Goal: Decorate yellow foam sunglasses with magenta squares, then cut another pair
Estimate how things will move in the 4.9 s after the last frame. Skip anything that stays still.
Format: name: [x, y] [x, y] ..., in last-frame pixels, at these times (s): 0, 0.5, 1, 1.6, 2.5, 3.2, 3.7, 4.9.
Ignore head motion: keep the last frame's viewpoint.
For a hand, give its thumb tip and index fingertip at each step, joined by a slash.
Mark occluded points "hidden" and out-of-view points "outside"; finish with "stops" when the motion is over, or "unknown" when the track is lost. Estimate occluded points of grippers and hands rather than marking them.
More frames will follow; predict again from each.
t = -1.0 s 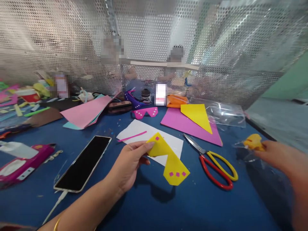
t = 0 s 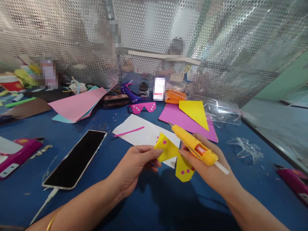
yellow foam sunglasses: [175, 153] [172, 143] [173, 141] stops
yellow hot glue gun: [196, 147] [196, 175] [189, 176] stops
left hand: [167, 150]/[166, 155] [161, 143]/[163, 148] [162, 145]/[164, 146] stops
right hand: [180, 149]/[185, 151] [183, 172]/[185, 166] [173, 174]/[180, 171] [172, 173]/[182, 173] stops

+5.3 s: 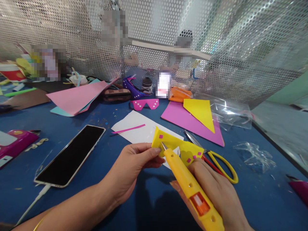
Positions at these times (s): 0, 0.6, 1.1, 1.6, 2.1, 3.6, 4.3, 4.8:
yellow foam sunglasses: [178, 144] [177, 144] [178, 144] [178, 144] [177, 144] [177, 144] [169, 132] [165, 128]
yellow hot glue gun: [190, 185] [190, 185] [190, 184] [191, 185] [192, 185] [198, 190] [246, 154] [257, 145]
left hand: [165, 147]/[169, 149] [164, 148]/[167, 150] [164, 147]/[167, 149] [164, 147]/[167, 150] [164, 147]/[167, 149] [162, 146]/[165, 149] [154, 137]/[152, 138] [145, 133]/[148, 133]

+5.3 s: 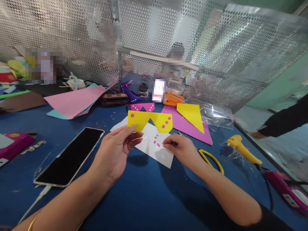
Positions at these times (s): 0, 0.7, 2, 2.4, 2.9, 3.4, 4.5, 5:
yellow foam sunglasses: [150, 117] [153, 121] [161, 134] [159, 133] [159, 134] [160, 139] [161, 144] [161, 143]
small magenta foam square: hidden hidden [159, 135] [153, 136] [152, 137] [154, 137] [153, 140] [154, 140]
left hand: [136, 125]/[137, 125] [140, 128]/[141, 128] [154, 137]/[157, 140] [155, 139]/[159, 141] [156, 139]/[159, 141] [156, 138]/[158, 144] [158, 139]/[157, 143] [155, 138]/[154, 146]
right hand: [165, 144]/[164, 145] [154, 137]/[154, 132] [164, 131]/[164, 136] [158, 134]/[158, 137] [157, 135]/[158, 137] [161, 132]/[163, 129] [159, 137]/[161, 134] [160, 136]/[161, 134]

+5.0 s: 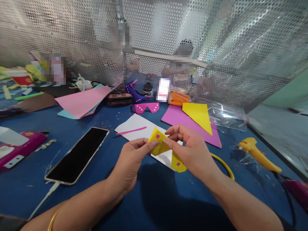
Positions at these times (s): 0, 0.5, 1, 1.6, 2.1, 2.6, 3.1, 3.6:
yellow foam sunglasses: [166, 146] [166, 146] [166, 146] [167, 147] [167, 150] [167, 150] [169, 142] [169, 133]
small magenta foam square: [157, 142] [158, 142] [159, 142] [159, 143] [162, 146] [162, 146] [158, 141] [154, 133]
left hand: [159, 141]/[158, 148] [159, 143]/[157, 148] [160, 143]/[160, 147] [161, 144]/[160, 148] [164, 148]/[164, 152] [164, 147]/[164, 153] [160, 143]/[162, 146] [154, 136]/[156, 137]
right hand: [164, 139]/[166, 135] [165, 138]/[166, 135] [165, 138]/[166, 136] [166, 140]/[167, 136] [164, 141]/[166, 136] [165, 142]/[166, 135] [171, 136]/[169, 136] [235, 124]/[233, 116]

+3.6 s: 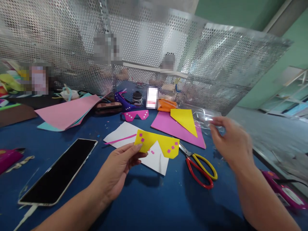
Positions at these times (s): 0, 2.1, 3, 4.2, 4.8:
small magenta foam square: [142, 140] [145, 143] [146, 144] stops
left hand: [143, 143]/[145, 144] [148, 149]/[150, 147] [150, 150]/[152, 148] stops
right hand: [212, 127]/[210, 120] [166, 183]/[167, 180] [165, 182]/[167, 180] [166, 182]/[170, 184] [164, 181]/[171, 185]

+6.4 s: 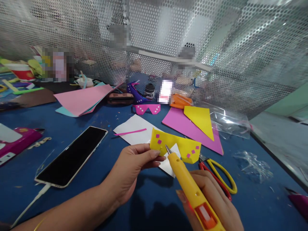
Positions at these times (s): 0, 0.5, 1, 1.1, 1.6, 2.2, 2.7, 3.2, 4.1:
yellow foam sunglasses: [176, 141] [176, 141] [165, 128] [163, 125] [162, 124] [163, 124] [156, 118] [158, 121] [161, 124]
yellow hot glue gun: [193, 191] [195, 194] [269, 192] [276, 169] [256, 154] [262, 160] [264, 163] stops
small magenta foam square: [159, 142] [159, 141] [149, 131] [146, 128] [147, 127] [146, 126] [140, 123] [141, 125] [145, 127]
left hand: [162, 150]/[165, 148] [162, 150]/[164, 148] [150, 140]/[153, 136] [149, 140]/[151, 135] [145, 142]/[150, 135] [147, 138]/[148, 133] [143, 131]/[144, 128] [143, 133]/[144, 130] [146, 136]/[148, 131]
right hand: [181, 190]/[182, 185] [185, 191]/[183, 184] [241, 184]/[233, 179] [253, 167]/[250, 167] [253, 156]/[258, 152] [260, 163]/[265, 162] [165, 145]/[163, 148] [159, 144]/[159, 146] [156, 145]/[157, 142]

